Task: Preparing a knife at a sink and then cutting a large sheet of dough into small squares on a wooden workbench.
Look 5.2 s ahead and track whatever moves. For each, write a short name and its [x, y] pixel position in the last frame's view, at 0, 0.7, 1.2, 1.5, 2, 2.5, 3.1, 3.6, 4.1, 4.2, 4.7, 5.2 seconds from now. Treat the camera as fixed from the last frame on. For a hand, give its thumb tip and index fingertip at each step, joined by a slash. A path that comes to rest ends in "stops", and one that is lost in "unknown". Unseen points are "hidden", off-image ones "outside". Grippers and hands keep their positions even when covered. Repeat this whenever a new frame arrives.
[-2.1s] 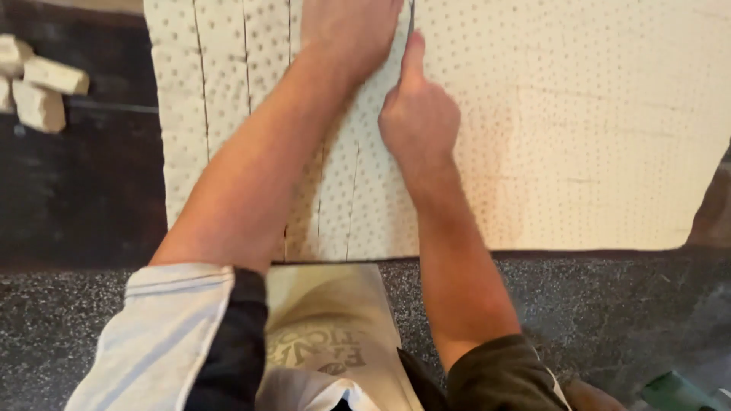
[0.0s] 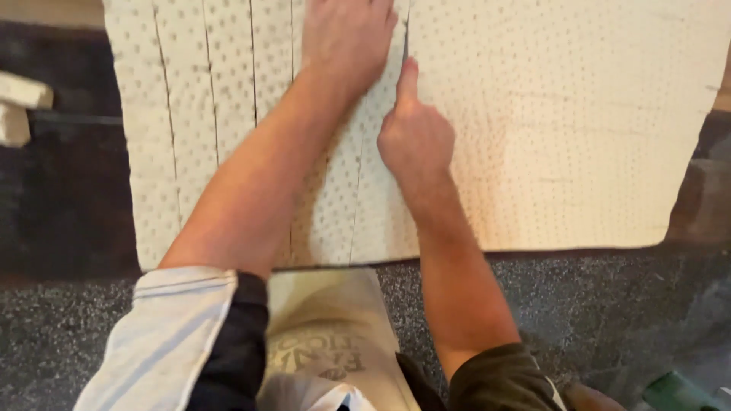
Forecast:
black-handled kitchen knife: [407, 57] [401, 344] outside outside [438, 38] [404, 275] [493, 25] outside [456, 69] [450, 121] [450, 316] outside
right hand: [401, 110]/[413, 59] [395, 382]/[405, 350] [444, 39]/outside [440, 7]/outside [431, 94]/[446, 41] [401, 318]/[409, 283] [473, 90]/[496, 40] [467, 2]/outside [450, 120]/[463, 74] [444, 171]/[455, 128] [444, 349]/[450, 312] [492, 29]/outside

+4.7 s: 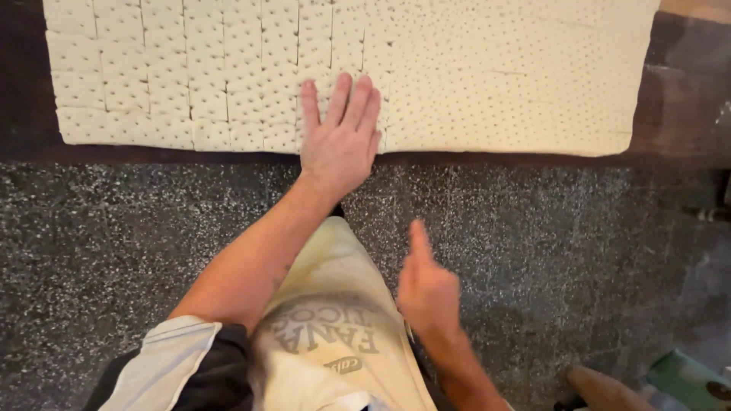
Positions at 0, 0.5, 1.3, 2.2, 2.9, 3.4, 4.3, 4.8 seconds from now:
black-handled kitchen knife: [413, 217] outside outside [485, 87] outside outside outside outside
left hand: [380, 125]/[377, 86] outside unknown
right hand: [409, 253]/[414, 213] outside outside [470, 139]/[490, 100] outside outside [500, 50]/[522, 1] outside

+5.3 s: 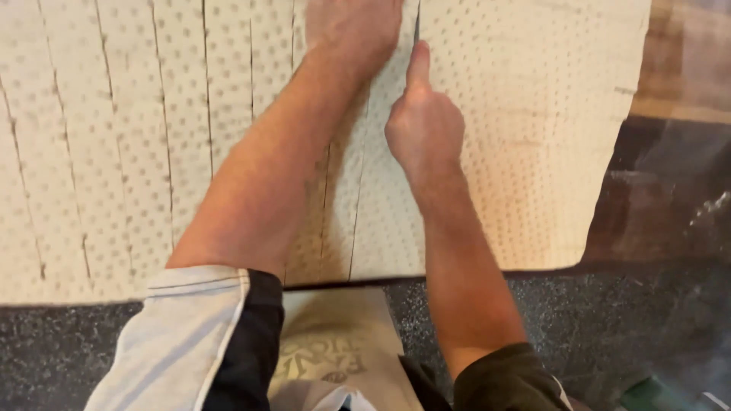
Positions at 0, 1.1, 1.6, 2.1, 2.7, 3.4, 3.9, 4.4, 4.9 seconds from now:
black-handled kitchen knife: [417, 39] [467, 116] outside [441, 73] [407, 329] outside outside [470, 56] [440, 247]
right hand: [413, 107]/[427, 44] [447, 176]/[472, 131] [445, 32]/outside [438, 134]/[449, 79] [409, 363]/[416, 328] [480, 45]/outside [471, 38]/outside [462, 120]/[474, 65] [433, 286]/[444, 250]

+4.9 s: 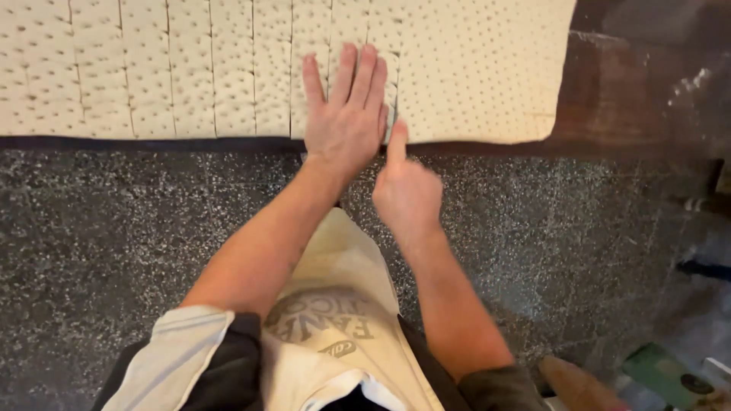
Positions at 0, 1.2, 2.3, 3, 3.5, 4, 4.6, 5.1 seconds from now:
black-handled kitchen knife: [396, 120] outside outside [426, 74] [489, 141] outside outside outside
left hand: [393, 108]/[384, 57] outside unknown
right hand: [392, 167]/[402, 125] outside outside [418, 124]/[432, 75] [475, 189]/[493, 147] outside outside [462, 30]/outside

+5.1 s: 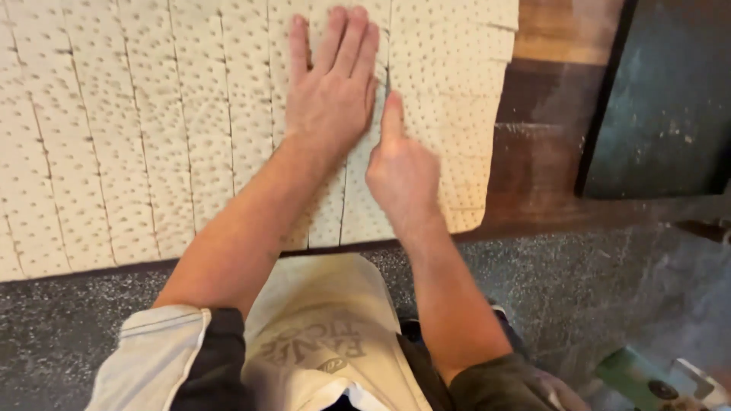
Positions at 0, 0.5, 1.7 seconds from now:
black-handled kitchen knife: [388, 88] [383, 178] [546, 146]
left hand: [372, 84]/[375, 35] [370, 208]/[365, 172] [443, 261]/[445, 223]
right hand: [386, 137]/[396, 87] [371, 223]/[386, 179] [544, 183]/[553, 151]

